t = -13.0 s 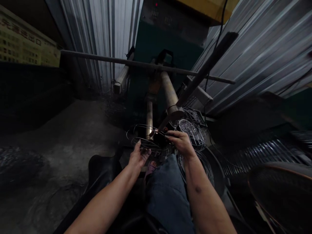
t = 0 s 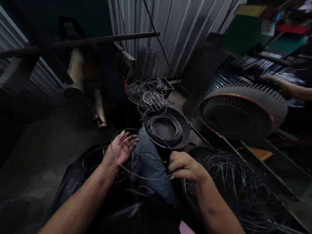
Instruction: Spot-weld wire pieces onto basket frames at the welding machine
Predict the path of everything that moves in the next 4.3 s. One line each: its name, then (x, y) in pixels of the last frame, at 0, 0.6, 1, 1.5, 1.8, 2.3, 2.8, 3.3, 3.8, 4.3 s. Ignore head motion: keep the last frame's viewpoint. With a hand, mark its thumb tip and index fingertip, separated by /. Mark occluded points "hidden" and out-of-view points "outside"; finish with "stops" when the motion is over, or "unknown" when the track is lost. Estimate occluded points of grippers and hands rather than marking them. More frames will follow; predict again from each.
round wire basket frame: (103, 166) (111, 169) (109, 169) (96, 156) (98, 146) (102, 136) (98, 133) (98, 130) stops
thin wire ring: (140, 155) (135, 156) (113, 167) (82, 152) (93, 140) (98, 130) (94, 127) (93, 125) (92, 121) (93, 121)
left hand: (125, 134)/(130, 133) (102, 160)/(106, 148) (92, 176)/(85, 156) (78, 164)/(66, 141) (84, 154)/(84, 141) (90, 145)/(91, 135) (88, 139)/(89, 131) (87, 137)/(87, 129) (86, 133)/(85, 124) (87, 134)/(85, 124)
right hand: (172, 179)/(172, 176) (145, 134)/(145, 123) (102, 139)/(96, 139) (83, 137)/(82, 137) (104, 135)/(104, 136) (108, 127)/(109, 129) (106, 124)/(108, 126) (105, 122)/(108, 124) (104, 118)/(106, 120) (105, 118)/(107, 120)

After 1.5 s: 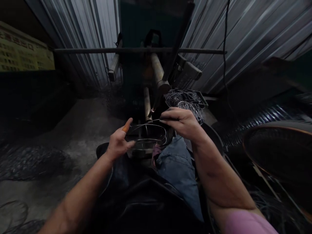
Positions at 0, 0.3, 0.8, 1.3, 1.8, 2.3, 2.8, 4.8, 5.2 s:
round wire basket frame: (145, 140) (149, 132) (150, 126) (148, 122) (148, 119) (148, 117) (148, 118) (152, 118) (150, 123)
thin wire ring: (146, 132) (149, 126) (151, 120) (148, 116) (148, 114) (148, 110) (148, 111) (153, 113) (153, 118)
left hand: (134, 141)/(131, 119) (138, 134)/(141, 124) (140, 129)/(145, 122) (140, 124)/(144, 118) (140, 122)/(143, 115) (140, 119)/(142, 111) (140, 120)/(142, 111) unknown
right hand: (160, 120)/(157, 120) (161, 125)/(160, 125) (162, 120)/(161, 122) (160, 116)/(160, 119) (160, 114)/(160, 117) (159, 111)/(160, 113) (160, 112)/(160, 113) (161, 119)/(159, 120) (165, 129)/(163, 128)

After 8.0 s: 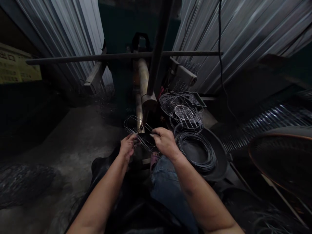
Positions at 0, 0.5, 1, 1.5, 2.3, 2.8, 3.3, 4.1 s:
round wire basket frame: (141, 133) (145, 136) (146, 136) (145, 138) (143, 135) (146, 139) (142, 136) (141, 137)
thin wire ring: (143, 128) (147, 132) (148, 132) (146, 133) (145, 130) (148, 134) (143, 130) (143, 132)
left hand: (138, 135)/(136, 135) (142, 139)/(141, 140) (146, 140)/(143, 142) (140, 140)/(144, 143) (137, 136)/(143, 144) (147, 149)/(142, 135) unknown
right hand: (153, 134)/(149, 137) (165, 146)/(163, 145) (165, 152)/(162, 151) (161, 150)/(157, 150) (155, 138)/(152, 138) (163, 152)/(159, 152) (151, 136)/(149, 140) (157, 147)/(154, 148)

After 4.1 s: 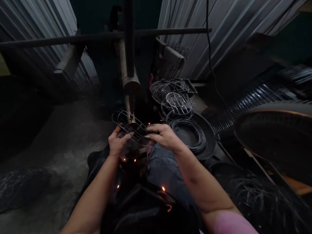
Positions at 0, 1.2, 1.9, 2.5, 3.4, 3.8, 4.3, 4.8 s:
left hand: (132, 133)/(124, 124) (131, 134)/(123, 125) (130, 130)/(122, 122) (131, 127)/(127, 122) (123, 127)/(122, 128) (125, 124)/(125, 125) (126, 124)/(126, 127) (123, 125)/(125, 129)
right hand: (147, 135)/(144, 136) (146, 136)/(143, 135) (143, 129)/(139, 131) (140, 122)/(136, 123) (141, 131)/(137, 123) (142, 125)/(139, 116) (140, 124)/(138, 115) (145, 123)/(145, 118)

